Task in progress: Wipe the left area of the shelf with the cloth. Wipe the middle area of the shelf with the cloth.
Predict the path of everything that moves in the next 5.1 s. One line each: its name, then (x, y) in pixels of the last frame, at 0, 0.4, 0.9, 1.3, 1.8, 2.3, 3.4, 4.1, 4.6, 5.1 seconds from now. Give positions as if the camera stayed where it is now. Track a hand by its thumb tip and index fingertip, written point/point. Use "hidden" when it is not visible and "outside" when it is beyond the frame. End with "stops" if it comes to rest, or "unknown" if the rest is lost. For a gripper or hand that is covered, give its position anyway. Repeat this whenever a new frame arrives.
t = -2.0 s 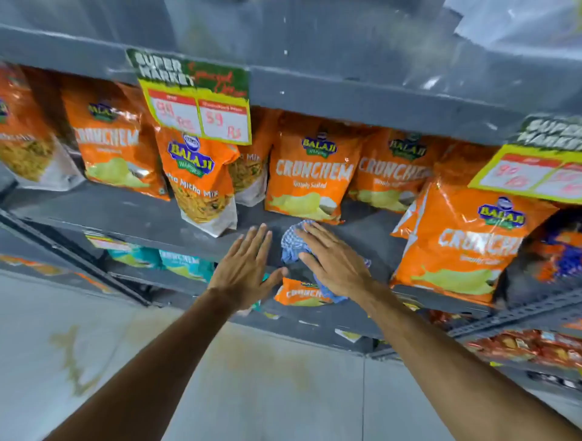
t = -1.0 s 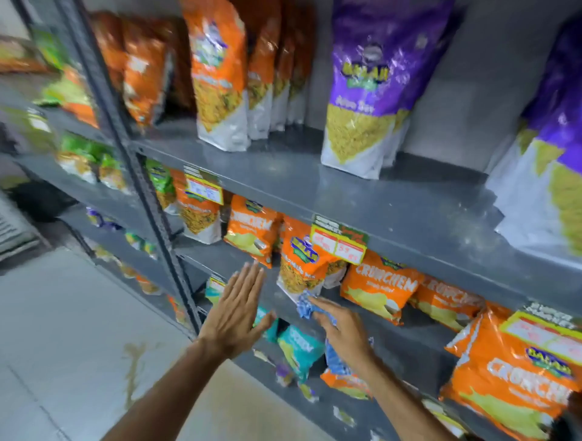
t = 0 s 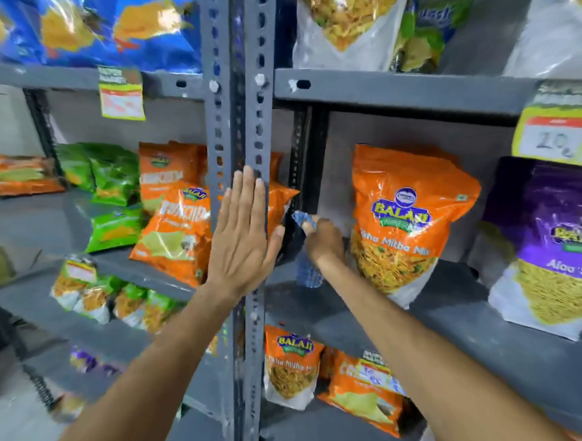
blue checkered cloth: (307, 255) (316, 259) (304, 308) (310, 247) (307, 288) (310, 266) (300, 314) (412, 373) (460, 297) (447, 302)
left hand: (275, 220)/(253, 179) (270, 220)/(253, 180) (269, 220)/(252, 180) (270, 220)/(251, 181) (269, 220)/(251, 181) (269, 220)/(251, 181) (270, 220)/(251, 180) (363, 319)/(333, 277) (377, 335)/(335, 282) (374, 334)/(333, 280)
right hand: (308, 225)/(307, 226) (313, 244)/(316, 238) (290, 278)/(278, 275) (316, 229)/(319, 225) (279, 264)/(273, 267) (307, 244)/(313, 242) (277, 295)/(270, 285) (390, 341)/(373, 316) (463, 265)/(455, 251) (420, 266)/(411, 265)

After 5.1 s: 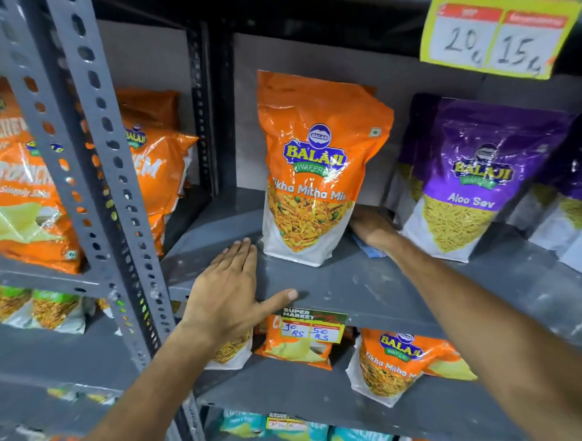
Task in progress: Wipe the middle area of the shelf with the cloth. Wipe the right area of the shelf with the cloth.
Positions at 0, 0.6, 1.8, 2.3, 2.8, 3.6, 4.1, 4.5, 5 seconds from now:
blue checkered cloth: (368, 246) (423, 302) (385, 299) (439, 317) (569, 302) (507, 261) (571, 343) outside (558, 289)
left hand: (294, 293)/(252, 240) (294, 293)/(253, 243) (291, 290)/(252, 244) (422, 340)/(382, 266) (476, 340)/(413, 255) (468, 334)/(410, 259) (480, 339)/(411, 262) (481, 340)/(413, 263) (472, 336)/(412, 261)
right hand: (344, 214)/(336, 214) (402, 278)/(387, 266) (359, 274)/(345, 255) (405, 285)/(394, 264) (557, 267)/(535, 249) (485, 241)/(470, 235) (543, 316)/(509, 301) outside (555, 260)/(535, 245)

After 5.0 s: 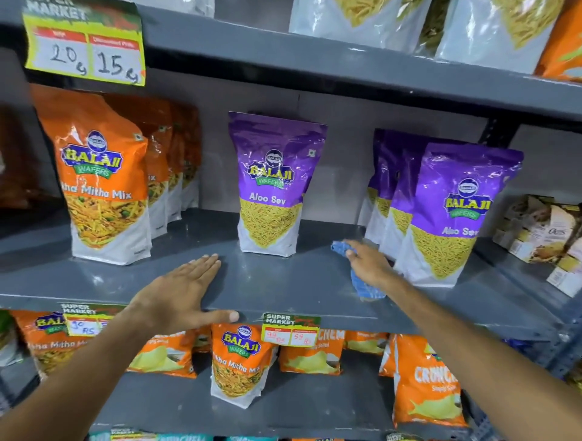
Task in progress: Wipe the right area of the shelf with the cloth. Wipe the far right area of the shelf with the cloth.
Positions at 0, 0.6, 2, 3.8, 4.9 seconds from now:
blue checkered cloth: (359, 273) (328, 243) (301, 359) hidden (529, 329)
left hand: (234, 314)/(220, 254) (230, 313)/(217, 255) (232, 313)/(219, 256) (422, 321)/(375, 265) (438, 324)/(378, 267)
right hand: (353, 248)/(346, 237) (318, 230)/(307, 226) (278, 328)/(266, 314) (433, 232)/(421, 234) (517, 305)/(494, 286)

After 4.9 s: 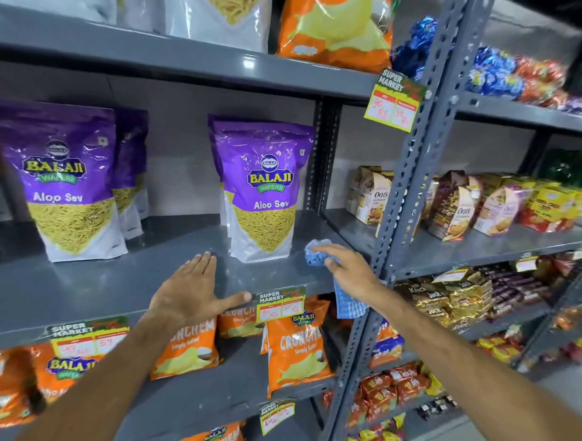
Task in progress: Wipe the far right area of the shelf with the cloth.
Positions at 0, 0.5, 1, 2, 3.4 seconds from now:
blue checkered cloth: (338, 280) (332, 236) (324, 226) (262, 308) (208, 396)
left hand: (249, 294)/(213, 251) (250, 293)/(215, 247) (244, 295)/(211, 250) (197, 332)/(175, 271) (187, 429)/(156, 406)
right hand: (329, 262)/(313, 249) (299, 218)/(297, 222) (284, 212)/(284, 215) (242, 283)/(232, 270) (195, 402)/(189, 389)

